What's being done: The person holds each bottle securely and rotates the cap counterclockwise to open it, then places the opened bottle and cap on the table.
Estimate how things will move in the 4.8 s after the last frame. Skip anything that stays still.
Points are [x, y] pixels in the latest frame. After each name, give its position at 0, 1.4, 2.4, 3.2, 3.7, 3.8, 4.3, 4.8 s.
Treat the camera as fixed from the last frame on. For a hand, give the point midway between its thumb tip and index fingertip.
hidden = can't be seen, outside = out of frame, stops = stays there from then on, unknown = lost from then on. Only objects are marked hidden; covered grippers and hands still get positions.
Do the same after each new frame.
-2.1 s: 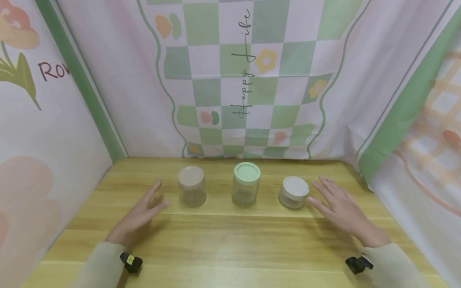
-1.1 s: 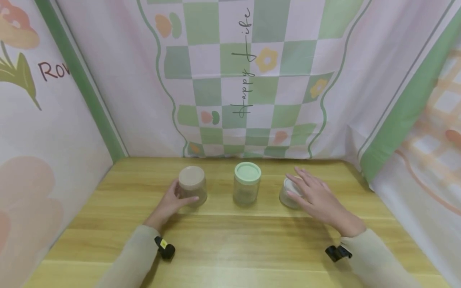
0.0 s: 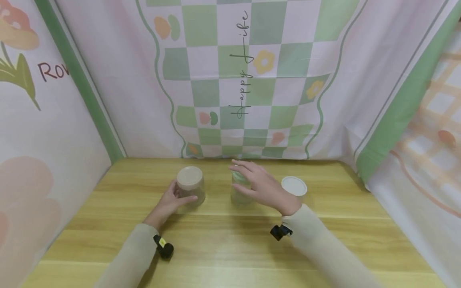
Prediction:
right hand: [239, 177] [193, 174] stops

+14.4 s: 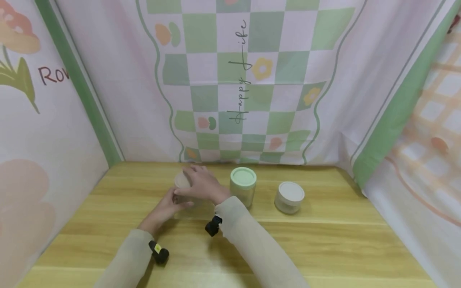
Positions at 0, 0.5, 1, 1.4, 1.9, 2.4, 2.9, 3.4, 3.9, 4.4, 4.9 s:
beige jar lid: [187, 180] [187, 180] [187, 179] [185, 176] [186, 180] [190, 188] [193, 206] [191, 226] [188, 229] stops
right hand: [188, 179] [189, 180] [189, 177] [188, 174] [189, 173] [194, 186] [196, 208] [198, 221] [196, 227] stops

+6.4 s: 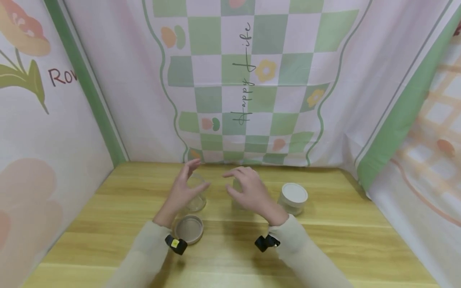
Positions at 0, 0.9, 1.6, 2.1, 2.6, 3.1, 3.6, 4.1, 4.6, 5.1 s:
left hand: [215, 171] [248, 185] [253, 187] stops
right hand: [234, 181] [250, 175] [251, 175] [251, 175] [251, 175] [251, 177] [250, 176] [249, 169] [250, 175] [249, 175]

